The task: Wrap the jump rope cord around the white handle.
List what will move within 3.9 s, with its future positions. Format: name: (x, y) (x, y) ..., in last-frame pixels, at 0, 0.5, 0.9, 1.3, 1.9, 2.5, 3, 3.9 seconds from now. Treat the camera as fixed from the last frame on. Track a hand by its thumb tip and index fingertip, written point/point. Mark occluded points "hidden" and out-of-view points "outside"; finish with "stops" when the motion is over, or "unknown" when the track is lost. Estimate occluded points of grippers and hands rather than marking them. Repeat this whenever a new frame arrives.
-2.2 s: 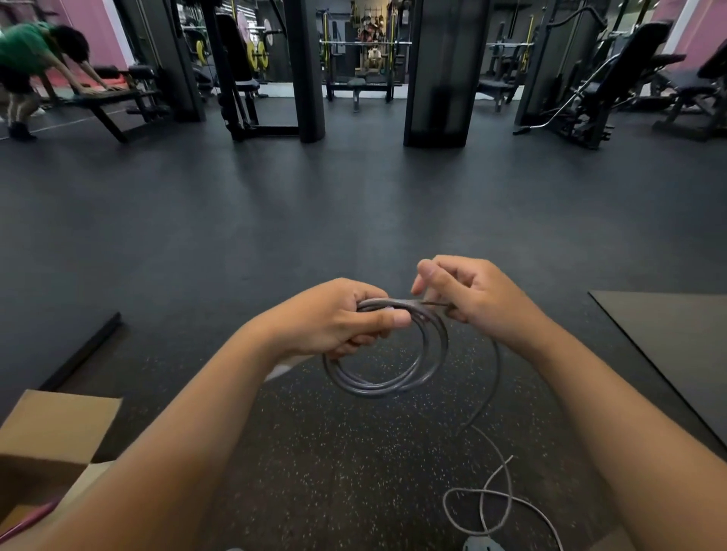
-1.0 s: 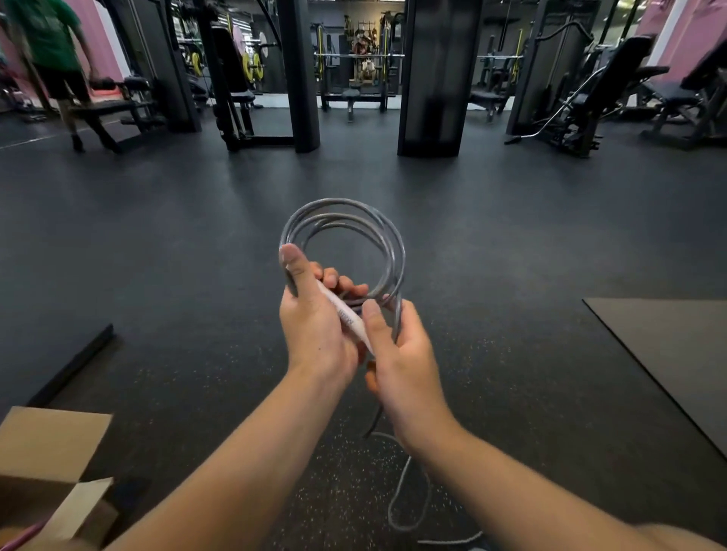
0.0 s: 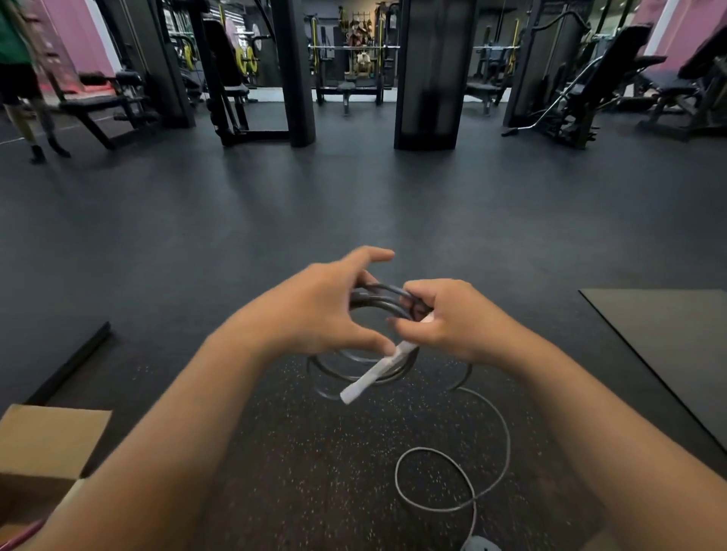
grey jump rope with white handle: (369, 341) (369, 363) (386, 311) (366, 282) (376, 356) (363, 348) (348, 289) (335, 261)
left hand: (398, 356)/(396, 255) (402, 352)/(402, 330) (377, 268)/(379, 276) (343, 253)/(340, 265) (392, 357)/(393, 307) (391, 320)/(371, 335) (339, 247)/(333, 275) (270, 243)/(314, 275)
right hand: (391, 322)/(421, 324) (381, 288)/(401, 292) (442, 256)/(443, 317) (394, 267)/(377, 279) (370, 328)/(382, 333) (409, 264)/(413, 312) (412, 290)/(421, 319) (381, 276)/(364, 294)

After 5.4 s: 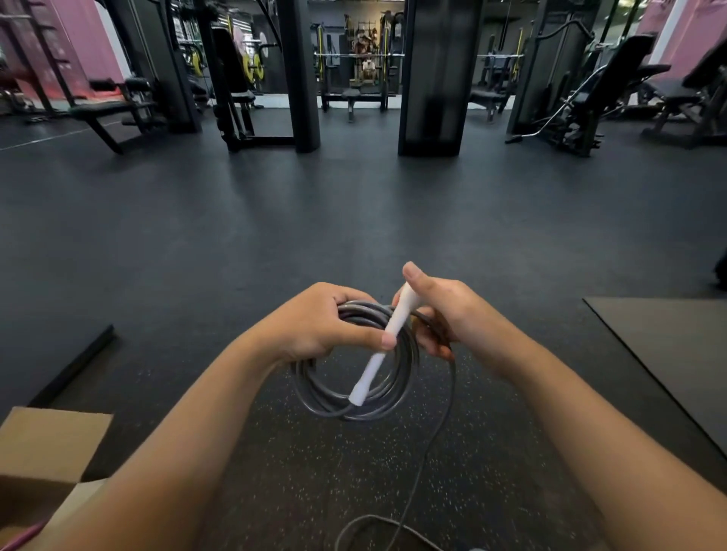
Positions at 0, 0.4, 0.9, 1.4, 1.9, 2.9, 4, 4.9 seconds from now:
grey jump rope with white handle: (358, 359) (381, 300) (389, 287) (387, 370) (381, 352) (359, 251) (363, 374) (381, 313)
left hand: (395, 342)/(387, 329) (363, 258)/(369, 262) (369, 257)/(352, 260) (408, 363)/(400, 350) (401, 327)/(397, 330) (343, 258)/(359, 289) (410, 378)/(413, 291) (371, 274)/(363, 274)
right hand: (403, 264)/(397, 317) (446, 247)/(436, 306) (418, 254)/(404, 262) (362, 306)/(377, 296) (425, 251)/(424, 316) (377, 282)/(370, 299) (387, 350)/(407, 311) (421, 263)/(391, 292)

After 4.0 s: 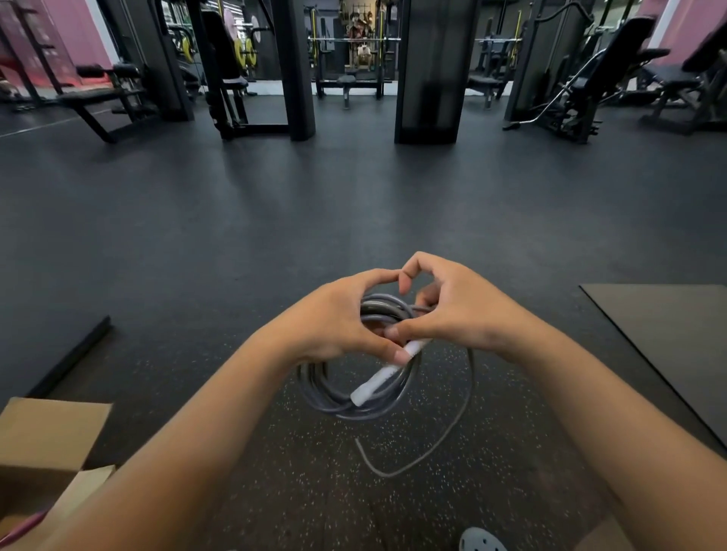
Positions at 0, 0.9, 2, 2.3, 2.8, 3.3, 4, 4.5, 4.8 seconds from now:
grey jump rope with white handle: (361, 358) (379, 297) (382, 344) (362, 261) (367, 243) (377, 298) (368, 347) (381, 297) (395, 306)
left hand: (409, 361)/(411, 275) (369, 257)/(361, 258) (394, 327)/(369, 330) (344, 234)/(329, 257) (345, 247)/(364, 280) (379, 295)/(368, 231) (402, 344)/(404, 276) (376, 258)/(365, 260) (363, 255)/(331, 226)
right hand: (385, 333)/(405, 295) (419, 245)/(388, 276) (424, 240)/(412, 284) (439, 264)/(428, 288) (379, 267)/(367, 290) (403, 305)/(423, 312) (402, 264)/(412, 289) (387, 281)/(390, 271) (400, 279)/(397, 287)

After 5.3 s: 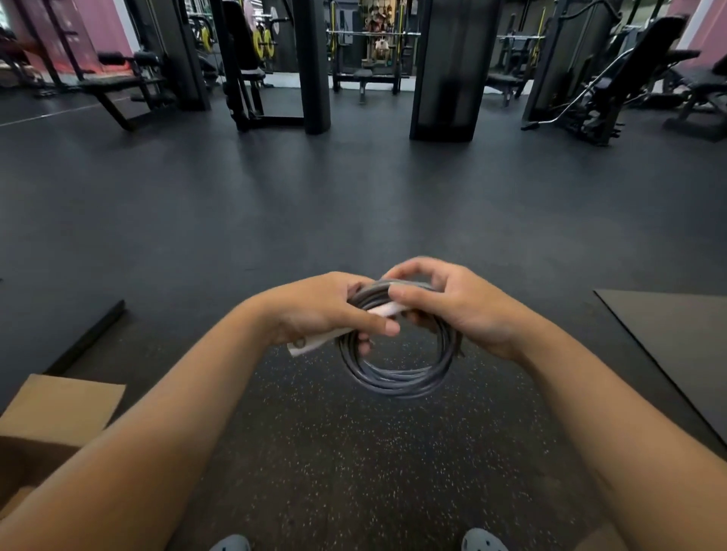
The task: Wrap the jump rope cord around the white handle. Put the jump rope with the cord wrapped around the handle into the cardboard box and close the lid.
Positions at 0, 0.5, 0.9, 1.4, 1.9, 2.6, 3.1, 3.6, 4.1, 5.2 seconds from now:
grey jump rope with white handle: (398, 339) (272, 326) outside outside outside outside outside stops
brown cardboard box: (48, 443) (48, 443) (48, 443) (48, 443) (48, 443) (48, 443) (48, 443) (48, 443) outside outside
left hand: (395, 332)/(399, 321) (278, 299)/(277, 299) (17, 366)/(15, 368) outside outside outside outside outside outside outside
right hand: (391, 294)/(386, 289) (306, 285)/(301, 301) (70, 349)/(61, 359) outside (2, 518)/(4, 517) (31, 530)/(35, 518) outside outside (9, 435)/(33, 408) outside

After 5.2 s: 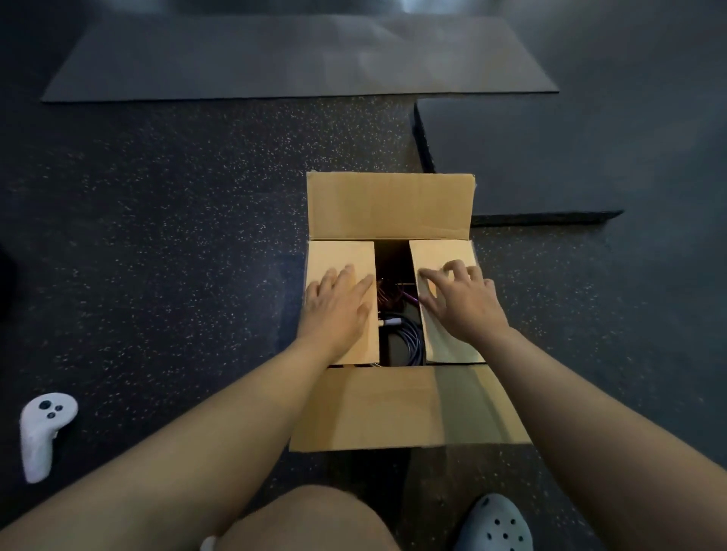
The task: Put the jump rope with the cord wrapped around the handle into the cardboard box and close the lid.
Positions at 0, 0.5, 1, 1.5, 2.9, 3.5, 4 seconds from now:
left hand: (367, 299)/(369, 267) (366, 309)/(346, 269) (376, 284)/(355, 245) (375, 208)/(359, 164) (382, 299)/(387, 270) (379, 302)/(383, 275) (387, 296)/(387, 274)
right hand: (420, 292)/(424, 268) (424, 307)/(426, 274) (423, 305)/(422, 270) (418, 441)/(402, 357) (408, 302)/(400, 273) (407, 303)/(402, 275) (412, 301)/(410, 273)

